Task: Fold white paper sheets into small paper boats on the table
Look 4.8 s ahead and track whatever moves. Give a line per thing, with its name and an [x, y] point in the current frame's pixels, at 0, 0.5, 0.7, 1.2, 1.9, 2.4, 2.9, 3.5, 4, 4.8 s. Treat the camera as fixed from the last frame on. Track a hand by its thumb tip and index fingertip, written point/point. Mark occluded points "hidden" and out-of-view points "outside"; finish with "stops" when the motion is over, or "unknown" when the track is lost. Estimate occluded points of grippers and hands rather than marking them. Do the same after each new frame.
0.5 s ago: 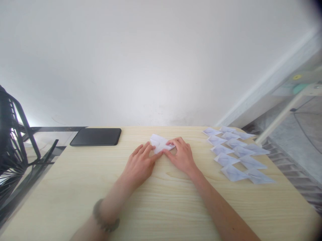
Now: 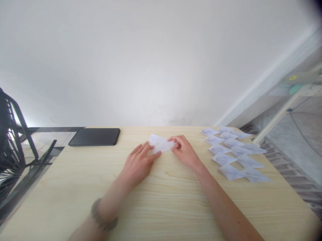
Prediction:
partly folded white paper sheet: [160, 143] [161, 143] [162, 144] [162, 144] [158, 153] stops
left hand: [151, 158]/[161, 153] [152, 160]/[160, 154] [153, 159]/[159, 157] [151, 159]/[158, 158] [153, 154]/[156, 142] [153, 155]/[157, 144] [153, 155]/[156, 145] [153, 156]/[155, 145] [154, 157]/[157, 153] [153, 157]/[154, 159]
right hand: [176, 148]/[169, 141] [163, 151]/[166, 144] [163, 152]/[166, 145] [176, 149]/[170, 141] [162, 155]/[157, 144] [163, 153]/[161, 143] [161, 154]/[159, 146] [163, 153]/[161, 150] [165, 154]/[163, 155] [168, 156]/[163, 156]

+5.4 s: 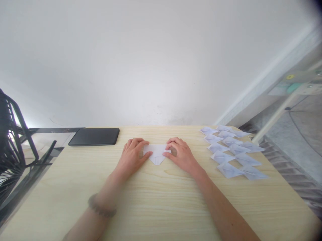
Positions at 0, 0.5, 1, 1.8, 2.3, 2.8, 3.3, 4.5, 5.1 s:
partly folded white paper sheet: [157, 153] [154, 154] [157, 153] [158, 152] [155, 154] [156, 155] [156, 155] [159, 154] [153, 159]
left hand: [150, 152]/[150, 145] [154, 152]/[151, 142] [155, 153]/[152, 142] [151, 155]/[153, 143] [155, 153]/[152, 147] [155, 154]/[155, 156] [155, 154]/[154, 156] [148, 156]/[154, 159] [152, 156]/[152, 158]
right hand: [165, 153]/[167, 151] [163, 152]/[163, 148] [162, 154]/[162, 146] [165, 149]/[165, 143] [162, 152]/[159, 155] [161, 154]/[162, 159] [161, 153]/[165, 161] [166, 149]/[166, 156] [165, 159]/[167, 166]

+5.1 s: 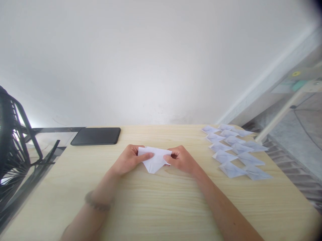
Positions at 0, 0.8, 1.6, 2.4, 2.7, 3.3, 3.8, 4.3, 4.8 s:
partly folded white paper sheet: [154, 159] [154, 156] [153, 154] [157, 146] [156, 144] [157, 147] stops
left hand: [152, 155]/[153, 157] [153, 154]/[153, 155] [151, 153]/[151, 154] [147, 152]/[154, 149] [148, 150]/[151, 151] [151, 151]/[153, 151] [151, 150]/[151, 146] [152, 155]/[156, 151] [151, 154]/[156, 151]
right hand: [166, 158]/[168, 165] [164, 156]/[163, 162] [165, 152]/[162, 156] [167, 152]/[162, 149] [168, 149]/[164, 149] [166, 149]/[165, 150] [166, 148]/[163, 146] [163, 154]/[161, 149] [162, 152]/[159, 151]

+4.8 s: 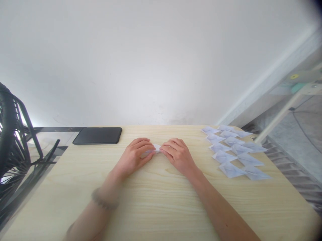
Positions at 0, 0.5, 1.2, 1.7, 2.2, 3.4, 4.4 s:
left hand: [152, 153]/[157, 150] [153, 152]/[156, 152] [147, 150]/[154, 143] [151, 151]/[155, 149] [153, 152]/[157, 148] [154, 153]/[155, 143] [152, 147]/[152, 143]
right hand: [163, 151]/[160, 151] [162, 152]/[158, 152] [168, 150]/[164, 148] [168, 150]/[165, 151] [164, 151]/[161, 140] [164, 155]/[160, 153] [168, 149]/[164, 146]

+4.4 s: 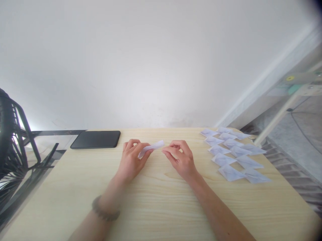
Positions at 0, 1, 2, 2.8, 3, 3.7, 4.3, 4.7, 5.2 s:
partly folded white paper sheet: [151, 147] [158, 148] [158, 148] [150, 160] [151, 160] [149, 167] [146, 167] [147, 160] [147, 169]
left hand: [151, 151]/[150, 146] [153, 156]/[159, 152] [153, 153]/[153, 148] [156, 159]/[154, 156] [157, 162]/[155, 157] [155, 157]/[159, 161] stops
right hand: [167, 153]/[163, 150] [164, 154]/[158, 153] [170, 146]/[167, 147] [164, 152]/[162, 153] [165, 151]/[162, 153] [162, 157]/[159, 157] [162, 158]/[159, 160] [160, 158]/[158, 163] [161, 158]/[162, 166]

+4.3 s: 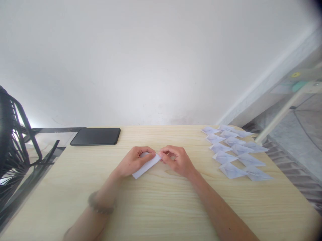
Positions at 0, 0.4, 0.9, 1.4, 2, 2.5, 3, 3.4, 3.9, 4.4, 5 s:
partly folded white paper sheet: [146, 164] [148, 158] [147, 166] [147, 168] [148, 166] [153, 157] [153, 151] [154, 148] [152, 150] [152, 151] [150, 153]
left hand: [155, 153]/[156, 159] [156, 157]/[157, 156] [156, 154]/[157, 159] [156, 155]/[158, 161] [155, 153]/[157, 159] [151, 156]/[157, 151] [154, 153]/[154, 146] [153, 151]/[153, 146] [152, 151]/[154, 147] [153, 152]/[156, 149] [155, 152]/[156, 150]
right hand: [162, 156]/[160, 157] [160, 156]/[159, 161] [161, 156]/[162, 164] [161, 157]/[163, 166] [163, 154]/[165, 164] [170, 145]/[170, 156] [166, 148]/[163, 142] [165, 151]/[165, 145] [164, 151]/[160, 148] [164, 151]/[160, 153] [161, 154]/[158, 152]

